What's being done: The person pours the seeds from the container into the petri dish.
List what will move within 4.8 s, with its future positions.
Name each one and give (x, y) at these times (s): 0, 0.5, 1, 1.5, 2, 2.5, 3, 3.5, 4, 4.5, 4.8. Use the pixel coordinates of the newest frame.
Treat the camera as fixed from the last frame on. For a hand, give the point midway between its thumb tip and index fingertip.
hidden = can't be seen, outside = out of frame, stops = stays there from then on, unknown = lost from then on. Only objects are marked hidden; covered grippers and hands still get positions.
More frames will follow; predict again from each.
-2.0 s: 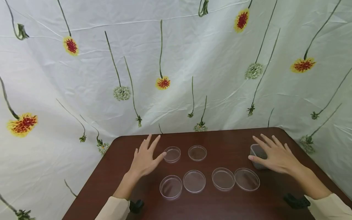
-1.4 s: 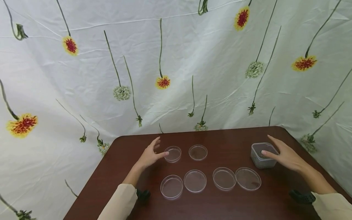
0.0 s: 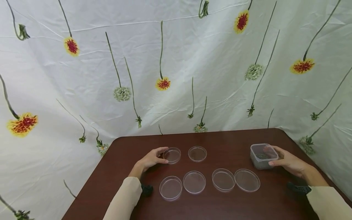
clear square plastic container of seeds: (263, 156) (258, 152) (236, 142) (219, 137) (208, 135) (196, 134) (187, 136) (180, 138) (175, 140) stops
right hand: (259, 154) (253, 149) (232, 140) (215, 135) (203, 133) (192, 133) (183, 134) (176, 137) (171, 138) stops

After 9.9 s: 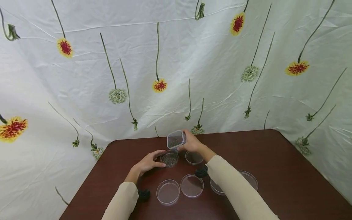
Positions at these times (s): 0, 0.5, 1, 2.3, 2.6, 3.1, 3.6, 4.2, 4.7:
clear square plastic container of seeds: (176, 141) (176, 140) (176, 141) (189, 138) (194, 138) (203, 138) (210, 138) (219, 140) (224, 140)
right hand: (172, 139) (172, 139) (172, 138) (185, 136) (191, 135) (200, 135) (206, 135) (215, 137) (220, 137)

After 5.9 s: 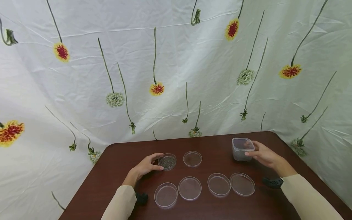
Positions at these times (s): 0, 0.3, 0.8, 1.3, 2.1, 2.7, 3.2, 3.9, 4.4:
clear square plastic container of seeds: (243, 149) (247, 152) (253, 155) (261, 155) stops
right hand: (238, 147) (243, 150) (249, 151) (258, 151) (259, 153) (261, 149) (262, 142) unknown

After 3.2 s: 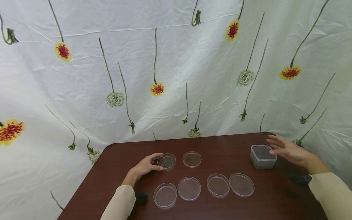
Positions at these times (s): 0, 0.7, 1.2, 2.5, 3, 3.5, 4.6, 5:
clear round petri dish lid: (192, 159) (192, 159) (192, 159) (192, 159) (192, 159) (192, 159) (185, 160) (181, 156)

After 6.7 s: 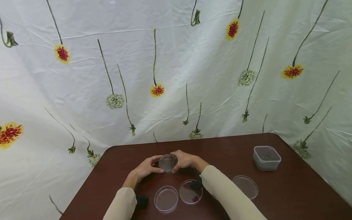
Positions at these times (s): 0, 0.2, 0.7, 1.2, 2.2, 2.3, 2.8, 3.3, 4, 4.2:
left hand: (157, 162) (157, 163) (157, 163) (157, 163) (155, 161) (154, 160) (153, 157) (148, 155) (149, 176) (150, 184)
right hand: (164, 162) (163, 162) (162, 162) (162, 162) (164, 159) (164, 159) (170, 152) (181, 146) (200, 142) (209, 141)

